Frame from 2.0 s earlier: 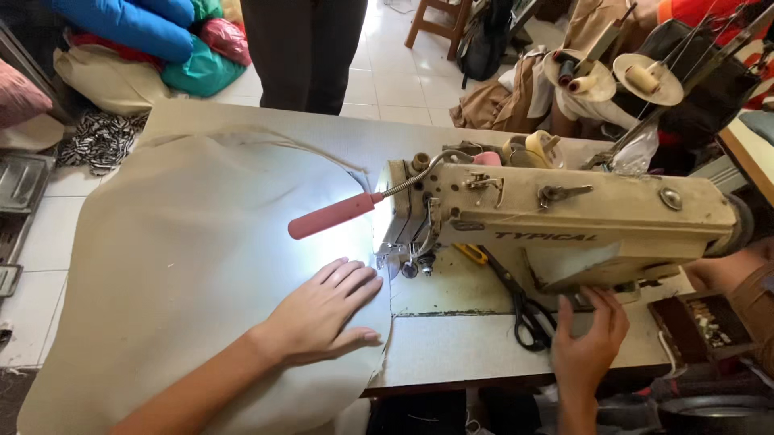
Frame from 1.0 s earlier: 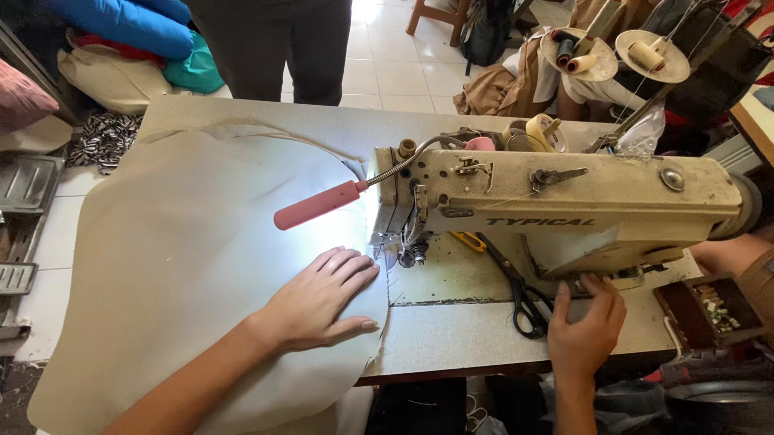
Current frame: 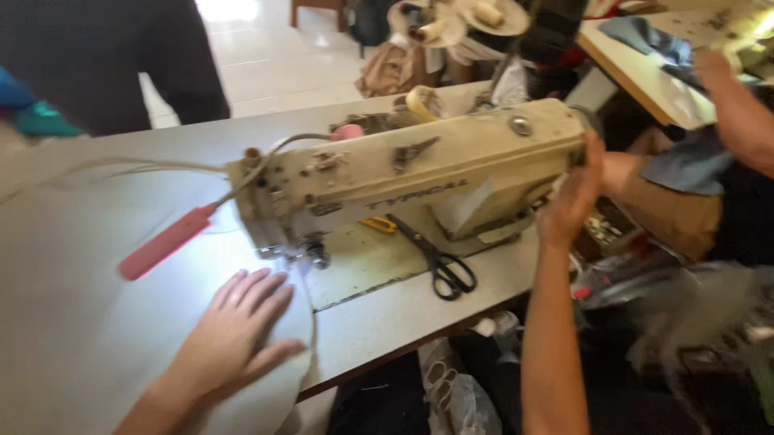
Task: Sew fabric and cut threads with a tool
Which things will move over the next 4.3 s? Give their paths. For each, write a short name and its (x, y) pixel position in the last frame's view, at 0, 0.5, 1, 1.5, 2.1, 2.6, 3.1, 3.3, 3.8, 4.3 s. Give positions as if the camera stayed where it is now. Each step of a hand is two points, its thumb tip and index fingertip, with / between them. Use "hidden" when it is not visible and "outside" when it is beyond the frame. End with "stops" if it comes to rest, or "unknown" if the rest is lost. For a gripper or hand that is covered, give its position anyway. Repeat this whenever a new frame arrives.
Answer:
large beige fabric panel: (121, 308) (90, 342) (83, 339) (92, 336) (85, 327) (90, 340) stops
left hand: (301, 351)/(292, 290) (256, 376)/(269, 339) (213, 348)/(227, 327) (272, 356)/(272, 354) (241, 348)/(247, 342) (249, 346)/(257, 336) (253, 343)/(260, 342) (260, 348)/(269, 335) (271, 359)/(271, 353) (274, 360)/(279, 346)
right hand: (578, 172)/(588, 139) (331, 336)/(323, 319) (281, 350)/(270, 327) (315, 341)/(313, 332) (308, 330)/(299, 320) (291, 348)/(293, 333) (277, 357)/(282, 353) (277, 359)/(279, 347) (292, 374)/(284, 369) (296, 371)/(295, 356)

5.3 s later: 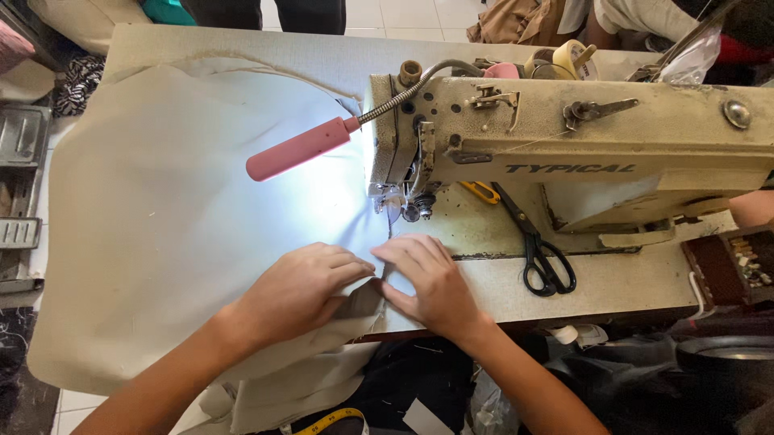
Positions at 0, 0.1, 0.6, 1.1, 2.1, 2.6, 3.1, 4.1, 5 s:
large beige fabric panel: (206, 224) (206, 222) (203, 227) (206, 228) (200, 222) (198, 215) (191, 211) (198, 206) (200, 201)
yellow thread snips: (479, 191) (479, 191) (479, 191) (479, 191) (479, 191) (479, 191) (479, 191) (479, 191) (429, 220)
left hand: (342, 294)/(359, 280) (344, 297)/(358, 282) (385, 326)/(370, 303) (360, 326)/(360, 319) (374, 285)/(376, 256) (366, 267)/(371, 247) (364, 253)/(366, 236) (367, 240)/(364, 223) (363, 260)/(368, 258)
right hand: (382, 275)/(374, 255) (379, 272)/(372, 259) (385, 280)/(374, 271) (384, 279)/(373, 275) (371, 282)/(368, 273) (368, 270)/(365, 262) (367, 258)/(362, 249) (370, 244)/(365, 235) (431, 216)/(430, 210)

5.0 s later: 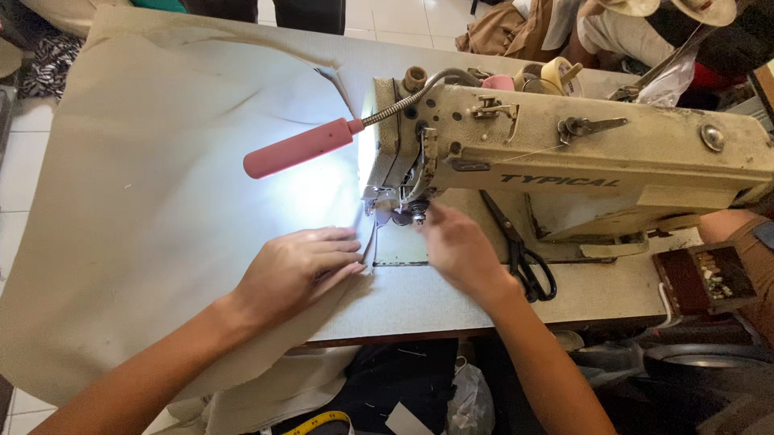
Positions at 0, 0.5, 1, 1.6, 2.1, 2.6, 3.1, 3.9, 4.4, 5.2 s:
yellow thread snips: (422, 225) (386, 246) (381, 247) (385, 242) (394, 235) (386, 231) (403, 231) (452, 231) stops
left hand: (355, 265)/(359, 264) (352, 268)/(355, 265) (354, 269)/(355, 269) (357, 270)/(356, 271) (357, 273)/(358, 271) (356, 273)/(357, 270) (356, 275)/(357, 271) (361, 275)/(354, 274) (359, 280)/(356, 279) (373, 268)/(367, 238)
right hand: (422, 223)/(421, 217) (386, 252)/(392, 239) (378, 251)/(390, 250) (384, 247)/(390, 243) (394, 239)/(399, 231) (389, 234)/(388, 222) (391, 230)/(385, 213) (367, 286)/(366, 282) (378, 275)/(399, 245) (376, 281)/(367, 273)

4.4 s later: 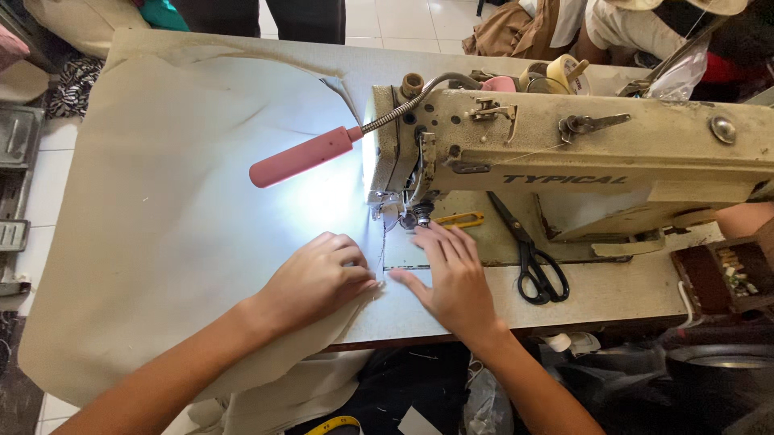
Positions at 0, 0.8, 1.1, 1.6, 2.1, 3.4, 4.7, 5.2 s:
left hand: (370, 282)/(366, 281) (383, 269)/(376, 241) (382, 271)/(380, 243) (377, 264)/(382, 237) (377, 260)/(378, 234) (368, 268)/(370, 272) (365, 266)/(369, 269) (364, 263)/(370, 267)
right hand: (388, 276)/(407, 246) (386, 282)/(377, 274) (385, 284)/(377, 276) (390, 281)/(377, 270) (390, 278)/(375, 265) (383, 278)/(383, 278) stops

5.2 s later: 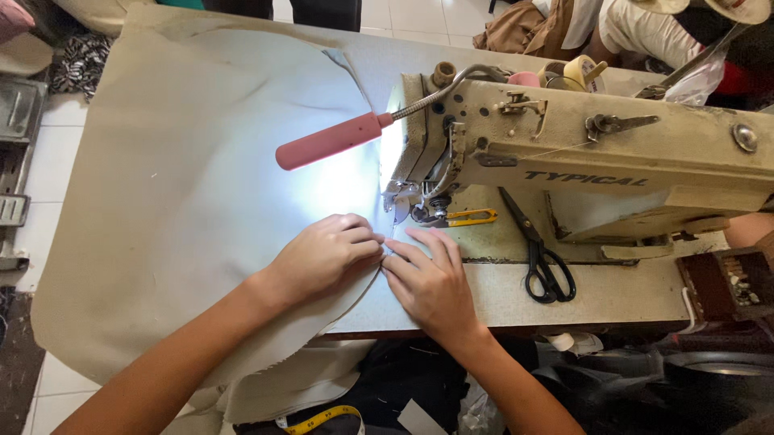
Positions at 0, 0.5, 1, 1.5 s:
left hand: (370, 251)/(375, 256) (374, 243)/(377, 248) (376, 235)/(378, 239) (376, 219)/(370, 219)
right hand: (384, 266)/(384, 264) (389, 260)/(390, 258) (391, 249)/(387, 247) (389, 250)/(386, 240)

